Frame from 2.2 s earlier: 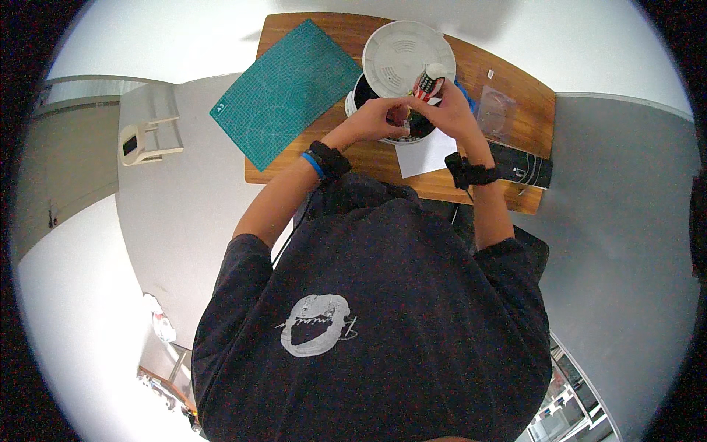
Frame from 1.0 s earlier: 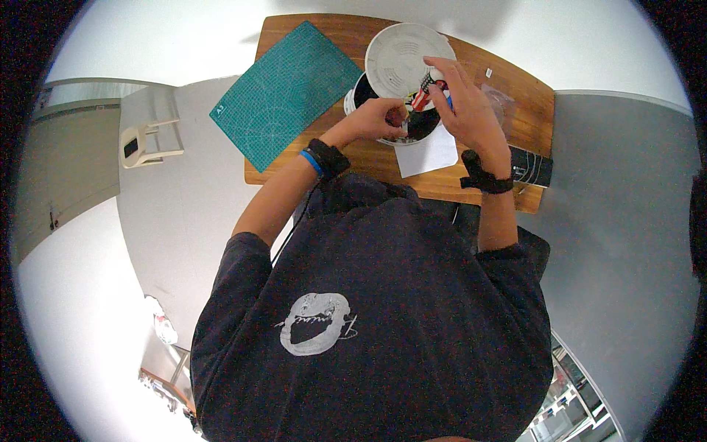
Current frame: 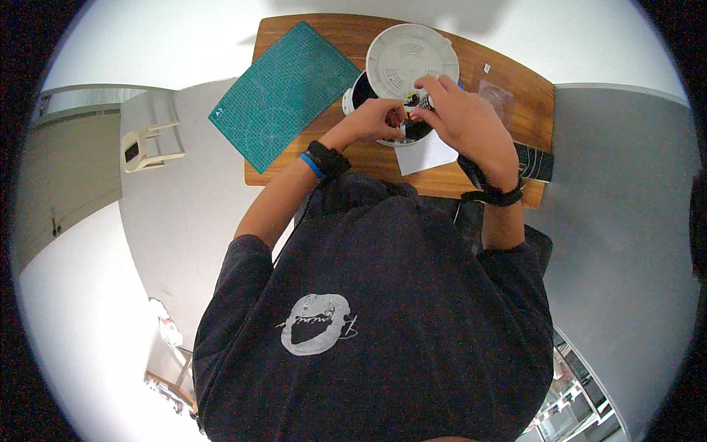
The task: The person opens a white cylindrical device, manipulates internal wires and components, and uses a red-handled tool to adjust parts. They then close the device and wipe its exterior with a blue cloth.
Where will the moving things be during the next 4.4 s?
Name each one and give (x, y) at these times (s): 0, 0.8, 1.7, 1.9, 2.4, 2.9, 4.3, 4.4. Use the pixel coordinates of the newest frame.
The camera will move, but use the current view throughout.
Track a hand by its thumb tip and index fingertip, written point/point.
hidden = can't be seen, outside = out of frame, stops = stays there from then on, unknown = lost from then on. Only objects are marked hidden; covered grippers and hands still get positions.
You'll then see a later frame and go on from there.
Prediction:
red-handled screwdriver: (420, 112) (420, 113) (422, 114) (423, 114) (424, 113) (424, 118) (446, 129) (445, 128)
left hand: (402, 136)/(401, 119) (402, 137)/(398, 121) (399, 135)/(396, 120) (399, 132)/(396, 120) (397, 128)/(396, 119) (396, 126)/(395, 117) (395, 115)/(391, 110) (393, 116)/(390, 110)
right hand: (420, 108)/(428, 87) (423, 115)/(434, 90) (423, 109)/(441, 96) (423, 106)/(440, 93) (429, 106)/(442, 93) (429, 123)/(433, 103) (456, 118)/(459, 115) (454, 117)/(459, 113)

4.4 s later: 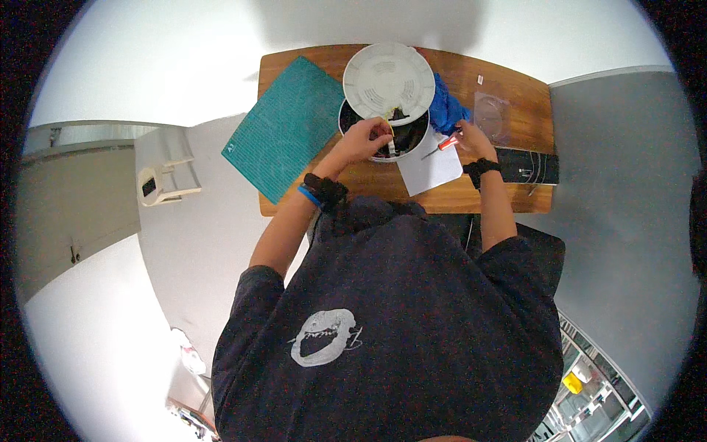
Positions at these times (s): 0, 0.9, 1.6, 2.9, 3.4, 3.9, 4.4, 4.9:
red-handled screwdriver: (445, 144) (448, 199) hidden hidden hidden hidden hidden hidden
round white vented cover: (389, 83) (397, 82) (377, 116) (394, 129) (383, 124) (385, 132) (387, 125) (393, 131)
white cylindrical device body: (384, 127) (375, 121) (375, 112) (383, 121) (379, 118) (381, 120) (382, 120) (387, 127)
left hand: (390, 139)/(386, 134) (353, 137)/(353, 110) (367, 135)/(347, 94) (368, 141)/(350, 95) (359, 141)/(344, 98) (363, 147)/(346, 98) (361, 147)/(345, 102) (364, 151)/(353, 100)
right hand: (452, 131)/(457, 127) (424, 103)/(434, 75) (419, 138)/(407, 120) (427, 129)/(424, 120) (422, 124)/(417, 108) (418, 121)/(427, 106) (410, 109)/(407, 85) (399, 98)/(389, 88)

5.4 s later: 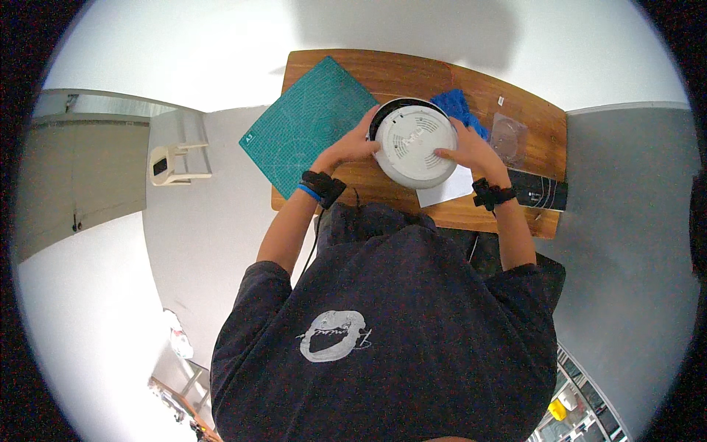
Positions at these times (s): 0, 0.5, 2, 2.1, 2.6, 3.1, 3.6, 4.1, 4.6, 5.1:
round white vented cover: (416, 145) (411, 142) (423, 125) (422, 124) (419, 124) (416, 122) (416, 125) (409, 134) (405, 136) (403, 154)
left hand: (380, 145)/(378, 106) (398, 142)/(388, 110) (398, 131)/(378, 110) (398, 130)/(378, 110) (401, 129)/(378, 110) (396, 127)/(382, 111) (397, 117)/(376, 114) (397, 102)/(380, 96) (391, 104)/(379, 103) (403, 124)/(381, 116)
right hand: (435, 151)/(450, 115) (433, 138)/(440, 105) (452, 121)/(459, 107) (455, 121)/(461, 107) (454, 118)/(457, 105) (448, 121)/(457, 106) (438, 116)/(456, 108) (430, 118)/(439, 104) (428, 117)/(436, 107) (419, 144)/(425, 118)

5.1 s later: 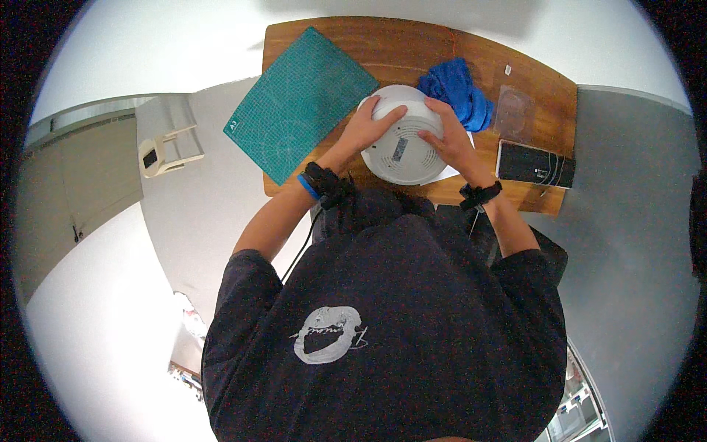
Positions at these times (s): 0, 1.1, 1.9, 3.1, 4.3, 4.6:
round white vented cover: (403, 143) (394, 128) (393, 121) (399, 108) (404, 116) (413, 117)
white cylindrical device body: (401, 125) (392, 104) (390, 104) (391, 106) (393, 108) (404, 108)
left hand: (403, 110)/(377, 96) (396, 100)/(368, 82) (360, 91)/(362, 85) (387, 117)/(353, 85) (347, 79)/(357, 78) (378, 77)/(394, 72)
right hand: (421, 131)/(428, 103) (412, 120)/(420, 91) (420, 102)/(421, 78) (421, 90)/(427, 64) (407, 122)/(422, 85) (428, 109)/(441, 80)

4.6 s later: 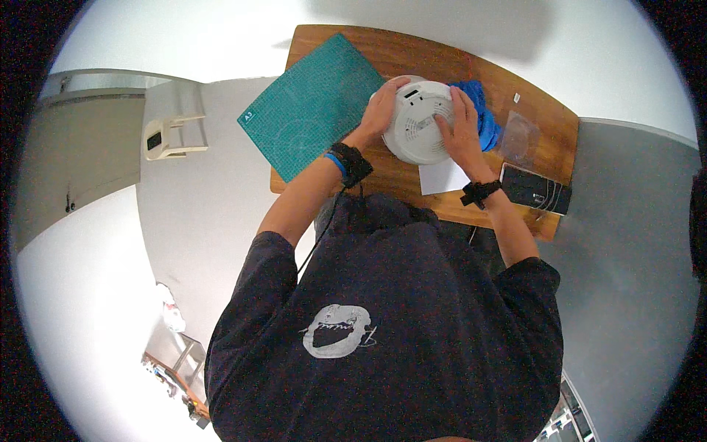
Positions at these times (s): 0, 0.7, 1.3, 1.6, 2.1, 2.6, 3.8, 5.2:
round white vented cover: (423, 123) (426, 129) (444, 146) (449, 153) (446, 142) stops
white cylindrical device body: (415, 114) (416, 115) (419, 116) (426, 116) (429, 124) (438, 128) stops
left hand: (394, 83)/(409, 80) (388, 89)/(402, 88) (408, 96)/(423, 93) (413, 99)/(423, 94) (407, 147)/(431, 88) (406, 160)/(432, 95) (416, 157)/(443, 93) (413, 158)/(443, 96)
right hand: (438, 117)/(452, 90) (458, 115)/(460, 100) (452, 119)/(455, 102) (446, 176)/(475, 124) (448, 153)/(478, 111) (467, 132)/(482, 120) (490, 132)/(490, 123) (486, 133)/(486, 124)

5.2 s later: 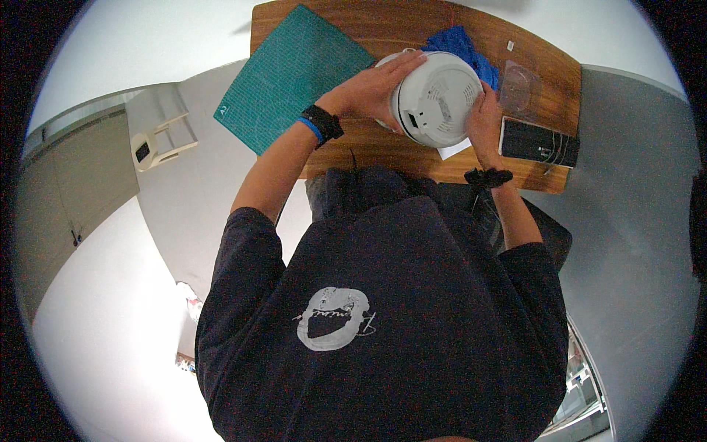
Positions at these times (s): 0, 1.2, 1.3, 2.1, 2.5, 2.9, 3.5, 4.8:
round white vented cover: (440, 101) (429, 101) (421, 98) (380, 84) (372, 77) (370, 77) (370, 78) (364, 79)
white cylindrical device body: (420, 95) (416, 93) (417, 94) (386, 86) (384, 83) (385, 84) (388, 84) (378, 84)
left hand: (400, 129)/(425, 57) (422, 96)/(403, 54) (409, 91)/(393, 54) (418, 102)/(416, 56) (411, 95)/(409, 56) (412, 93)/(409, 55) (406, 97)/(404, 59) (399, 101)/(403, 66)
right hand: (481, 91)/(481, 81) (467, 98)/(476, 86) (459, 99)/(469, 83) (414, 80)/(426, 61) (417, 87)/(420, 61) (412, 98)/(418, 65) (405, 113)/(415, 63) (398, 113)/(411, 58)

